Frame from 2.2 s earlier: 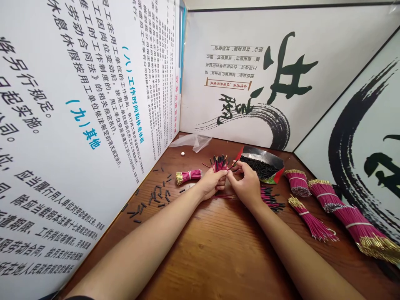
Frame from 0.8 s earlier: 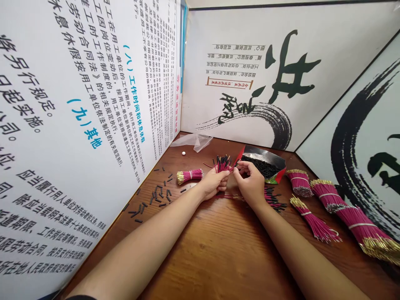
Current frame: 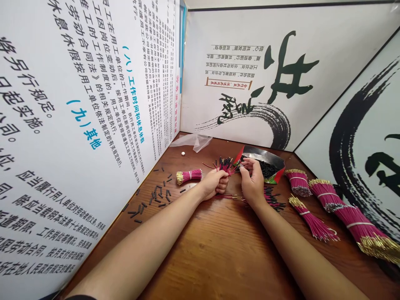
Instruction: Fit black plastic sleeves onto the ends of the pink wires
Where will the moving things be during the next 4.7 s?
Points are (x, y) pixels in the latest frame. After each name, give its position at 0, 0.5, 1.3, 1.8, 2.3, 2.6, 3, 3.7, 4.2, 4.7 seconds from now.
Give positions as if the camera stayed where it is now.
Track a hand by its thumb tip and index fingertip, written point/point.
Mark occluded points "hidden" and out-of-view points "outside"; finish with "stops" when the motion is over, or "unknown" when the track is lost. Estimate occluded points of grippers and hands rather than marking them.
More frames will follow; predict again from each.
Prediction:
bunch of pink wires with black sleeves: (225, 167) (228, 169) (226, 169) (256, 193) (269, 202) (271, 204) (271, 205) (268, 207) stops
left hand: (231, 175)/(223, 176) (231, 178)/(226, 175) (234, 177)/(230, 173) (247, 192)/(250, 186) (260, 202)/(260, 193) (267, 212)/(262, 197) (262, 208)/(261, 204) (260, 207)/(257, 207) (264, 217)/(261, 212) (259, 206)/(258, 205)
right hand: (241, 167)/(242, 161) (238, 166)/(238, 165) (256, 161)/(252, 160) (294, 187)/(288, 185) (299, 189)/(293, 188) (297, 189)/(292, 187) (295, 189)/(290, 187) (291, 189)/(289, 187) stops

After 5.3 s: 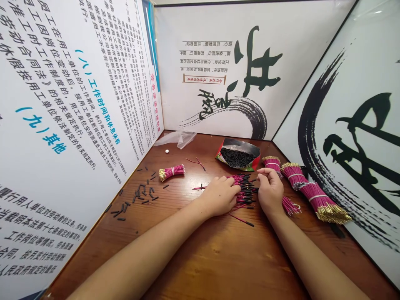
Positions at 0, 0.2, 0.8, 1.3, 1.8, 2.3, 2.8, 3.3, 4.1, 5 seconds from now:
left hand: (236, 196)/(234, 195) (236, 197)/(232, 196) (236, 200)/(233, 200) (237, 202)/(235, 202) (236, 202)/(234, 201) (234, 196)/(234, 193) (238, 195)/(235, 194) (227, 188)/(228, 188) stops

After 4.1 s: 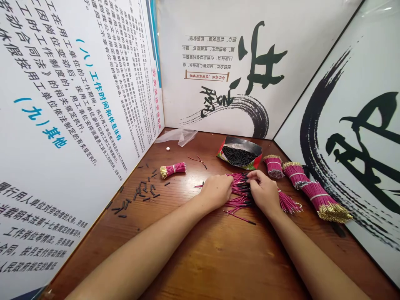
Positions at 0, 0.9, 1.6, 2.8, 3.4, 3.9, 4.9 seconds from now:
right hand: (251, 180)/(247, 178) (251, 181)/(246, 179) (249, 181)/(243, 180) (241, 187)/(237, 181) (240, 187)/(234, 180) (247, 184)/(240, 182) (243, 179)/(243, 181)

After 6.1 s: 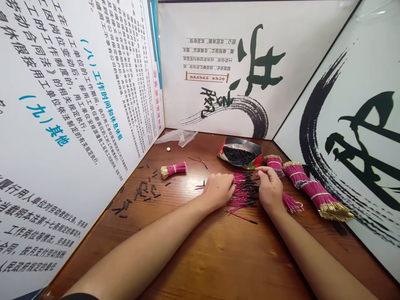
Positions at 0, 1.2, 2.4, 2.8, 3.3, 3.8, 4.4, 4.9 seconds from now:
few loose pink wires: (200, 187) (200, 187) (209, 183) stops
left hand: (234, 184)/(231, 186) (242, 202)/(238, 201) (204, 181)/(203, 184) (200, 185)/(198, 185) (196, 184)/(197, 184) (198, 188)/(197, 187) (198, 185)/(198, 185) (197, 184)/(198, 186)
right hand: (260, 171)/(256, 170) (265, 171)/(259, 171) (262, 170)/(258, 172) (262, 170)/(257, 172) (261, 171)/(257, 172) (263, 171)/(259, 172) (277, 171)/(276, 168) (265, 180)/(261, 183)

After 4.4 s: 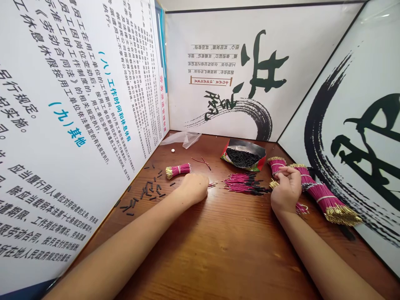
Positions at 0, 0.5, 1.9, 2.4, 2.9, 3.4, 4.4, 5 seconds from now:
bunch of pink wires with black sleeves: (242, 183) (242, 183) (242, 183) (242, 183) (242, 183) (242, 183) (253, 184) (237, 182)
few loose pink wires: (211, 185) (212, 185) (212, 185) (212, 184) (226, 182) (226, 181) (199, 188) (212, 182)
left hand: (202, 186)/(202, 186) (201, 184)/(202, 187) (204, 185)/(203, 186) (206, 185)/(205, 186) (226, 184)/(222, 187) (225, 184)/(222, 187) (248, 181)/(244, 180) (208, 178)/(209, 184)
right hand: (281, 173)/(280, 170) (269, 182)/(265, 185) (265, 182)/(264, 184) (272, 177)/(271, 179) (238, 182)/(237, 185) (234, 181)/(232, 182) (269, 177)/(265, 181) (238, 187)/(233, 189)

